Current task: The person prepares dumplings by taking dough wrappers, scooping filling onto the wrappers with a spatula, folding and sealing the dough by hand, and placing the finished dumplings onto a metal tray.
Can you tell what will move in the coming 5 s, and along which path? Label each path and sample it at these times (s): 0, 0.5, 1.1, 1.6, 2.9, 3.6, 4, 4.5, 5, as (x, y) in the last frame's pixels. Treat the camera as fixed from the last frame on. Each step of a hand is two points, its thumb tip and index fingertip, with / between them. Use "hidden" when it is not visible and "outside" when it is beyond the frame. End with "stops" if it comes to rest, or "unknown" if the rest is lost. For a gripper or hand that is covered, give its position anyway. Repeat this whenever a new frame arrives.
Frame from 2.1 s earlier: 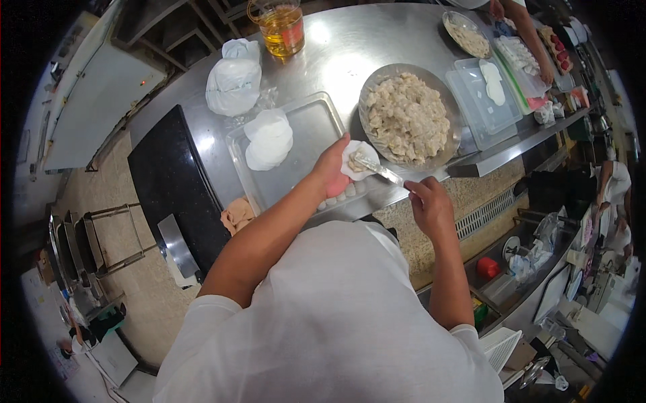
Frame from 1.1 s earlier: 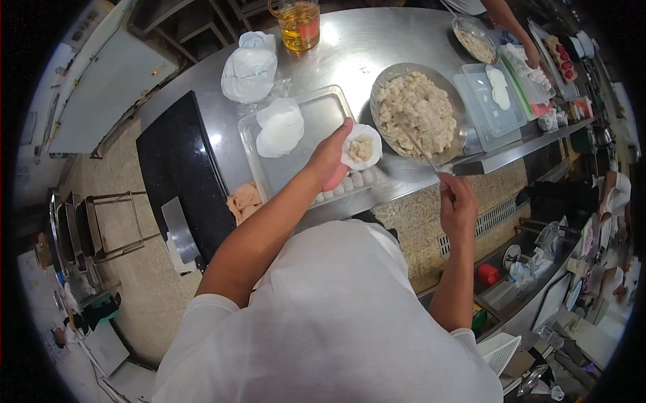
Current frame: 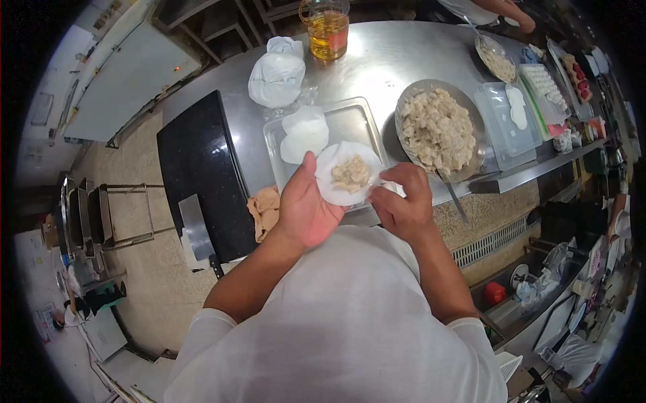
white dumpling (wrapper with filling): (348, 173) (330, 214) (332, 216) (336, 213) (343, 212) (356, 204) (350, 198) (345, 216) (329, 187)
left hand: (307, 152)/(350, 146) (356, 248)/(344, 194) (359, 238)/(354, 203) (361, 240)/(357, 210) (355, 231)/(353, 200) (360, 224)/(362, 186) (339, 192)/(349, 157) (340, 219)/(350, 191) (289, 179)/(287, 162)
right hand: (378, 193)/(380, 183) (355, 230)/(373, 207) (364, 231)/(371, 219) (362, 224)/(370, 212) (363, 221)/(365, 205) (366, 208)/(372, 201) (351, 219)/(350, 179) (357, 231)/(347, 212) (337, 195)/(332, 181)

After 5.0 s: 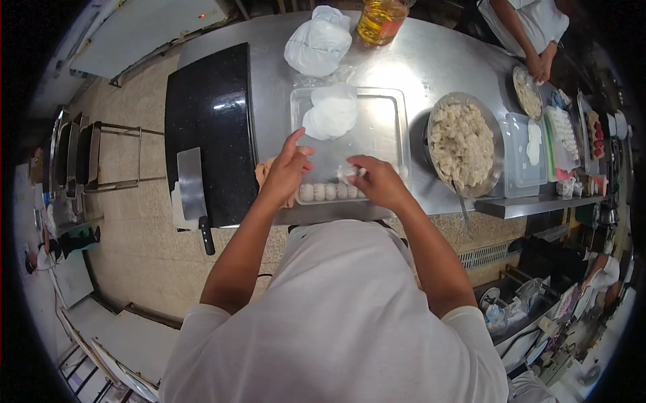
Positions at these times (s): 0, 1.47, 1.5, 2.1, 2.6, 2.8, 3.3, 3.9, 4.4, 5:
metal spatula: (462, 209) (462, 209) (462, 209) (462, 209) (462, 209) (462, 209) (462, 209) (472, 200) (459, 185) (451, 178)
white dumpling (wrapper with filling): (348, 171) (334, 176) stops
white dumpling (wrapper with filling): hidden hidden hidden (371, 147) (378, 134) (381, 127) (400, 139) (395, 172) (396, 164) (387, 151)
stack of round dough wrappers: (330, 112) (341, 125) (347, 128) (350, 176) (354, 165) (356, 159) (337, 116) stops
left hand: (308, 153)/(308, 135) (344, 119)/(342, 109) (348, 123)/(349, 112) (362, 164)/(369, 156) (368, 156)/(377, 145) (364, 141)/(374, 125) (354, 117)/(358, 124) (390, 172)/(406, 163) (393, 163)/(397, 159) (406, 153)/(398, 142)
right hand: (352, 181)/(350, 165) (367, 142)/(372, 138) (368, 141)/(376, 138) (370, 163)/(382, 168) (380, 153)/(387, 159) (399, 140)/(406, 136) (405, 161)/(408, 151) (485, 217)/(481, 211) (471, 201)/(466, 193) (464, 195)/(459, 186)

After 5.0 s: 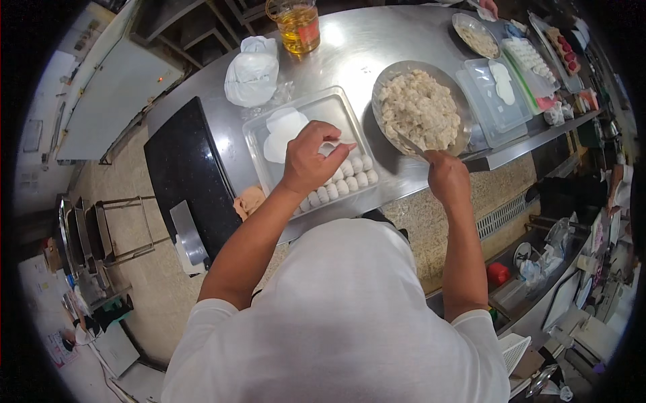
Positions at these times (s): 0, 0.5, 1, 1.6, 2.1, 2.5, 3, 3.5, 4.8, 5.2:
metal spatula: (416, 149) (413, 147) (414, 152) (402, 159) (425, 142) (423, 151) (432, 167) (409, 171) (438, 176) (438, 176)
white dumpling (wrapper with filling): (329, 149) (335, 127) (358, 140) (361, 152) (349, 138) (344, 140) (347, 140) (374, 157) (317, 168) (298, 211)
left hand: (350, 143)/(336, 137) (348, 128)/(338, 116) (353, 125)/(363, 129) (340, 126)/(369, 137) (315, 115)/(353, 121) (303, 118)/(346, 123) (315, 120)/(352, 127) (355, 130)/(383, 145) (308, 203)/(316, 147) (320, 238)/(295, 174)
right hand: (437, 162)/(430, 154) (431, 163)/(425, 153) (430, 170)/(425, 159) (434, 182)/(429, 172) (434, 154)/(428, 147) (435, 160)/(429, 156) (457, 186)/(452, 179) (436, 194)/(430, 183) (347, 176)/(357, 163) (334, 216)/(345, 188)

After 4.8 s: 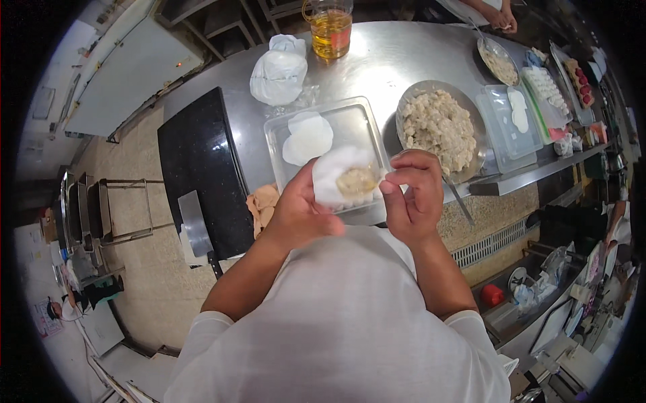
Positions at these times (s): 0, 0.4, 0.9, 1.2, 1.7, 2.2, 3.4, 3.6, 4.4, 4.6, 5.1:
white dumpling (wrapper with filling): (346, 177) (327, 217) (335, 224) (339, 213) (340, 211) (345, 209) (363, 183) (359, 192) (369, 182) (345, 172) (310, 199)
left hand: (336, 211)/(346, 156) (345, 245)/(329, 181) (356, 243)/(357, 206) (352, 239)/(356, 209) (354, 230)/(362, 202) (349, 227)/(355, 197) (352, 192)/(354, 149) (348, 189)/(358, 149) (300, 175)/(304, 152) (280, 146)/(279, 133) (307, 151)/(297, 132)
right hand: (373, 188)/(385, 177) (360, 226)/(374, 200) (372, 217)/(381, 209) (369, 220)/(373, 208) (370, 215)/(372, 202) (370, 217)/(368, 202) (368, 202)/(373, 185) (357, 214)/(363, 176) (369, 195)/(364, 178) (351, 180)/(344, 165) (323, 199)/(310, 196)

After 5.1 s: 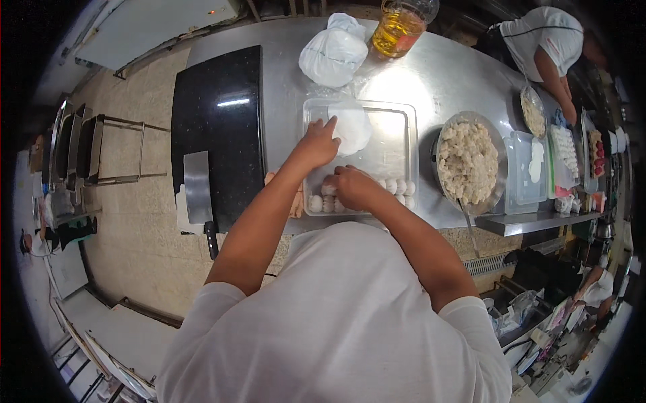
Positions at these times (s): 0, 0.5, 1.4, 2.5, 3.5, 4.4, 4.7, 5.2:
metal spatula: (469, 225) (469, 225) (469, 225) (469, 225) (460, 205) (441, 202) (460, 193) (435, 199)
white dumpling (wrapper with filling): hidden hidden (369, 177) (383, 184) (402, 174) (411, 169) (408, 163) (418, 178)
stack of round dough wrappers: (349, 128) (348, 130) (363, 199) (351, 134) stops
left hand: (337, 140)/(331, 118) (338, 136)/(326, 122) (367, 192)/(374, 176) (379, 150)/(394, 167) (406, 157)/(411, 166) (404, 146)/(420, 159) (404, 140)/(415, 148) (416, 152)/(427, 165)
right hand: (341, 193)/(328, 187) (345, 190)/(332, 180) (374, 195)/(387, 194) (399, 205)/(401, 189) (469, 226)/(466, 213) (454, 233)/(453, 219) (463, 215)/(462, 202) (450, 232)/(450, 218)

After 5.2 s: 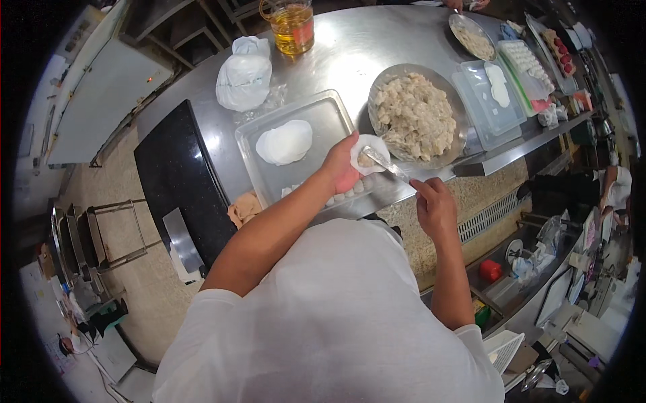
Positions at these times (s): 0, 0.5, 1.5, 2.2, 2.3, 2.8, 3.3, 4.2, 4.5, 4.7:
metal spatula: (392, 168) (416, 175) (432, 187) stops
white dumpling (wrapper with filling): (369, 154) (363, 149) (311, 198) (327, 212) (324, 212) (316, 213) (333, 207) (339, 201) (347, 199) (346, 173)
left hand: (355, 131)/(375, 138) (346, 127)/(369, 132) (339, 236)/(330, 173) (349, 236)/(347, 200) (349, 232)/(347, 197) (342, 232)/(337, 198) (344, 224)/(341, 196) (333, 215)/(334, 183) (348, 211)/(350, 181) (338, 188)/(336, 146)
right hand: (423, 195)/(416, 181) (446, 198)/(440, 186) (347, 220)/(360, 198) (355, 213)/(362, 203) (354, 212)/(358, 200) (350, 218)/(349, 201) (353, 208)/(357, 193) (351, 206)/(351, 191) (354, 198)/(359, 189) (354, 191)/(360, 178)

